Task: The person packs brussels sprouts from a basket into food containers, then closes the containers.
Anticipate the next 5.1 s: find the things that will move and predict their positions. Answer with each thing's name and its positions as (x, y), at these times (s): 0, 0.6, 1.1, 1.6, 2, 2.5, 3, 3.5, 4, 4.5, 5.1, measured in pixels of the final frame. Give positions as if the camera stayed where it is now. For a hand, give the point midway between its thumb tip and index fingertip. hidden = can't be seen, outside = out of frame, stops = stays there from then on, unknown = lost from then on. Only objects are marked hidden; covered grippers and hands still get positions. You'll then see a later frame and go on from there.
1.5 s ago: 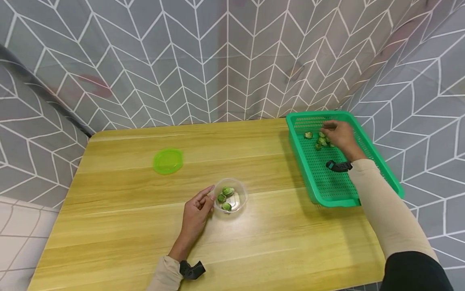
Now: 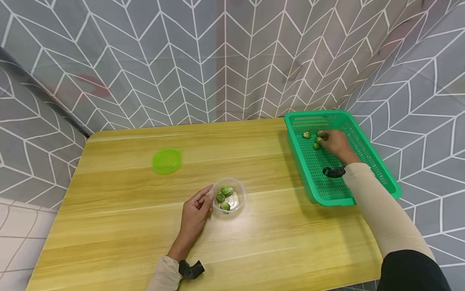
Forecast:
large green brussels sprout: (319, 140) (320, 140) (320, 141) (321, 139) (321, 136) (320, 133) (312, 129) (298, 131) (282, 139) (267, 149) (251, 165)
right hand: (320, 137) (320, 138) (321, 138) (323, 134) (322, 132) (320, 129) (312, 125) (298, 128) (283, 137) (267, 148) (250, 164)

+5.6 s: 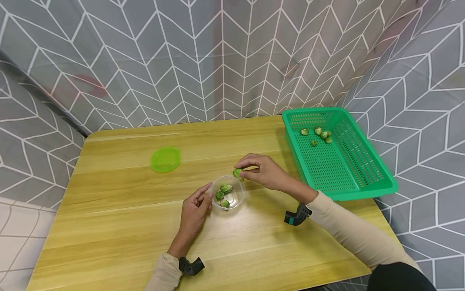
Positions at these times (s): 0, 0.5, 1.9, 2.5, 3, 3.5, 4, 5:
large green brussels sprout: (237, 173) (228, 183) (219, 196) stops
right hand: (236, 172) (227, 183) (214, 198) (220, 190) (229, 183) (245, 171) (263, 161) (289, 140)

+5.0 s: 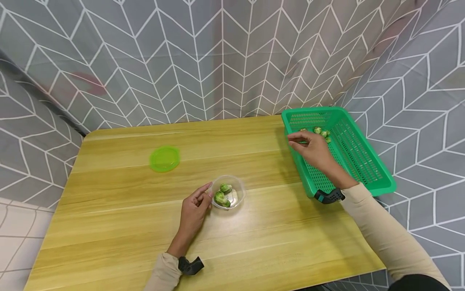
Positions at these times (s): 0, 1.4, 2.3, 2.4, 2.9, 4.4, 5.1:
right hand: (289, 140) (320, 127) (319, 128) (318, 129) (317, 129) (320, 127) (315, 125)

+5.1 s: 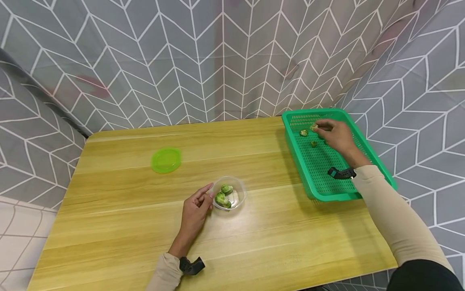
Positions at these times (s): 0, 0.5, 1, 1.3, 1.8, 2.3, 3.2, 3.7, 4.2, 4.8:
pale green brussels sprout: (314, 127) (304, 127) (292, 130) (284, 133) (270, 142) (258, 154) (238, 174) (231, 186) (228, 193) (230, 194)
right hand: (315, 126) (304, 125) (292, 129) (284, 132) (271, 141) (258, 153) (237, 176) (229, 188) (226, 194) (225, 197)

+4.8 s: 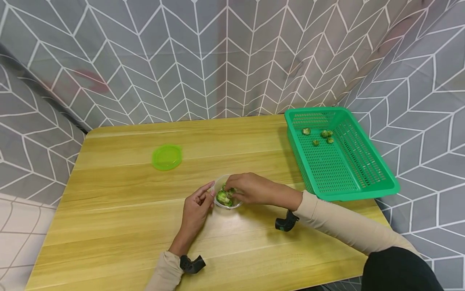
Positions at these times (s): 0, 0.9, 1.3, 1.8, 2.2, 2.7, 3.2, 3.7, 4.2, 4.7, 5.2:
right hand: (227, 196) (241, 180) (257, 165) (277, 148) (288, 141) (301, 131) (310, 127) (312, 126) (311, 127) stops

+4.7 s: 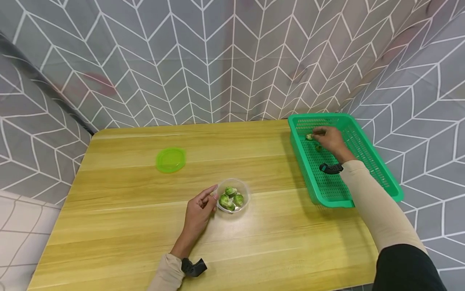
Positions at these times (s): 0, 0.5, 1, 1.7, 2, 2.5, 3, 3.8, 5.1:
small yellowish brussels sprout: (310, 137) (309, 138) (309, 137) (309, 139) (311, 136) (314, 135) (313, 134) (306, 134) (273, 153)
right hand: (313, 133) (313, 135) (311, 136) (311, 136) (314, 134) (316, 133) (316, 132) (307, 132) (274, 151)

